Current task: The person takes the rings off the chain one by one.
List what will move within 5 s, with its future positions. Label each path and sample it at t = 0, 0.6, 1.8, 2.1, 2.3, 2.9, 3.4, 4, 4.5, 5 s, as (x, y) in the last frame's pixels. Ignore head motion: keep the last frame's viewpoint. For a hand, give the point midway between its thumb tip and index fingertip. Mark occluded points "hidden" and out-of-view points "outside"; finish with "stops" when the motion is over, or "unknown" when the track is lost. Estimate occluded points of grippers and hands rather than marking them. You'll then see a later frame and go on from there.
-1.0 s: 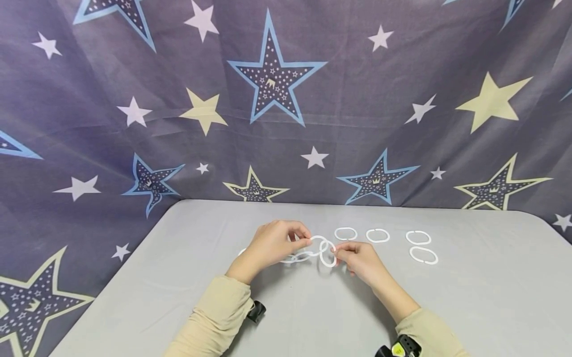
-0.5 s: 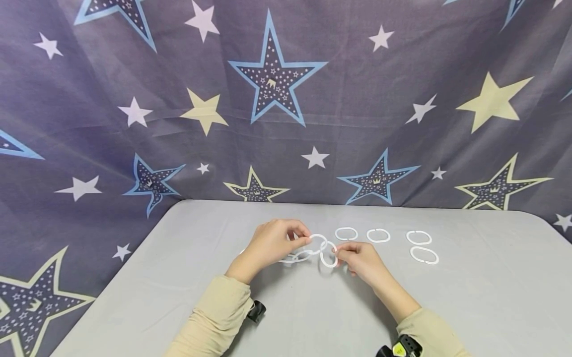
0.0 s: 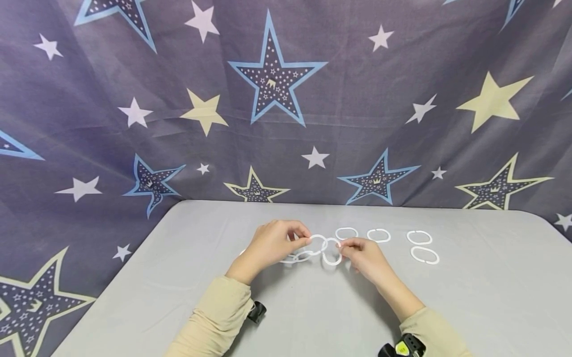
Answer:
white plastic ring: (332, 252) (345, 247) (379, 244) (384, 245) (387, 247) (388, 251) (388, 254) stops
right hand: (333, 248) (344, 241) (373, 236) (377, 235) (380, 237) (381, 241) (381, 244) (382, 247) (383, 247) (372, 243)

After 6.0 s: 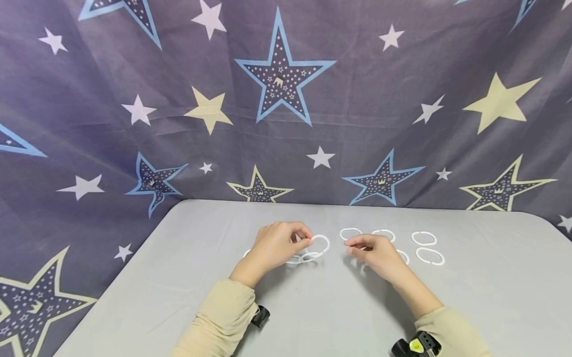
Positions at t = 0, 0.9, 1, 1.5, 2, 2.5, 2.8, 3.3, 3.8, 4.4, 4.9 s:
white plastic ring chain: (300, 258) (295, 259) (294, 259) (290, 259) (287, 258) (286, 259) stops
white plastic ring: (318, 245) (314, 241) (313, 241) (311, 240) (306, 238) (303, 241) (300, 243) (297, 242) (297, 240) (292, 239) (292, 241)
left hand: (307, 239) (303, 235) (303, 235) (300, 234) (295, 232) (292, 235) (290, 237) (287, 237) (286, 236) (283, 235) (282, 237)
right hand: (340, 246) (318, 249) (315, 250) (307, 250) stops

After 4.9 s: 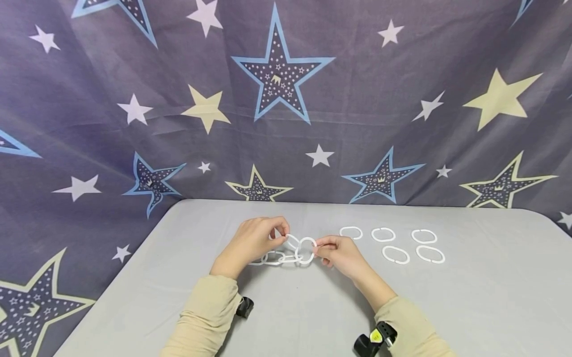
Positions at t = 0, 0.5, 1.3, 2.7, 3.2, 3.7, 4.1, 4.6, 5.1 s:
white plastic ring: (291, 241) (291, 242) (290, 241) (289, 233) (289, 232) (296, 233) (300, 231) (308, 230) (317, 231)
left hand: (281, 237) (280, 239) (278, 237) (280, 227) (284, 225) (290, 226) (296, 222) (301, 221) (312, 223)

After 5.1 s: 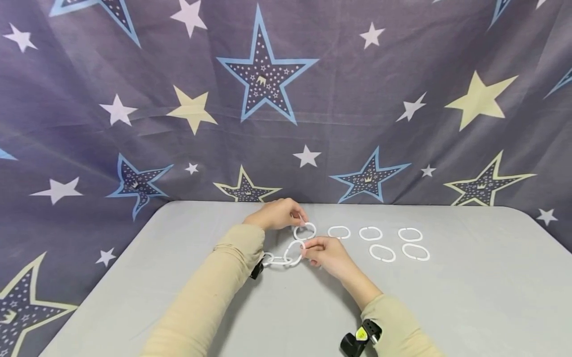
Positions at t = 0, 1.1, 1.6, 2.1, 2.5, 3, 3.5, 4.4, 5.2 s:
white plastic ring chain: (281, 259) (283, 260) (272, 258) (268, 259) (269, 259) (278, 264) (281, 265) (281, 263) (270, 258)
left hand: (300, 223) (301, 227) (287, 225) (277, 230) (275, 245) (275, 260) (277, 265) (277, 263) (274, 253)

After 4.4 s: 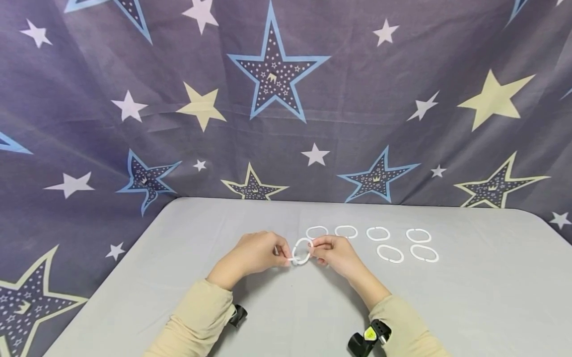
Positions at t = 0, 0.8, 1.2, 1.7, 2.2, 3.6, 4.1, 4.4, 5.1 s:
white plastic ring chain: (289, 261) (278, 256) (273, 254) (270, 254) stops
white plastic ring: (303, 251) (301, 251) (297, 253) (294, 257) (292, 259) (296, 258) (305, 251) (313, 249) (331, 246)
left hand: (284, 262) (281, 251) (278, 247) (275, 246) (274, 245) (270, 243) stops
right hand: (305, 248) (302, 248) (299, 249) (295, 253) (294, 255) (298, 253) (306, 244) (313, 240) (328, 236)

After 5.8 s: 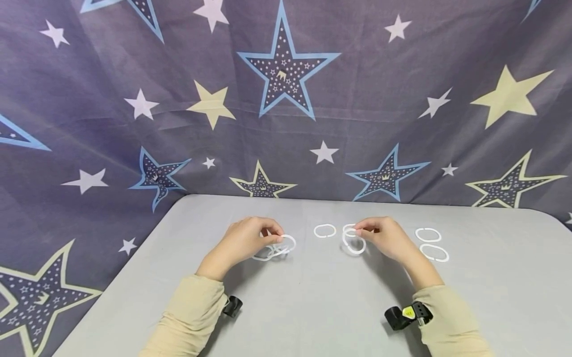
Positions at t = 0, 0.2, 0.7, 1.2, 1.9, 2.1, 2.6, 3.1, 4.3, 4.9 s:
white plastic ring: (354, 241) (358, 242) (364, 245) (361, 249) (362, 251) (362, 250) (362, 252) (365, 252) (361, 254) hidden
right hand: (349, 230) (352, 231) (354, 234) (352, 240) (353, 241) (353, 241) (353, 244) (352, 243) (333, 242) (315, 246)

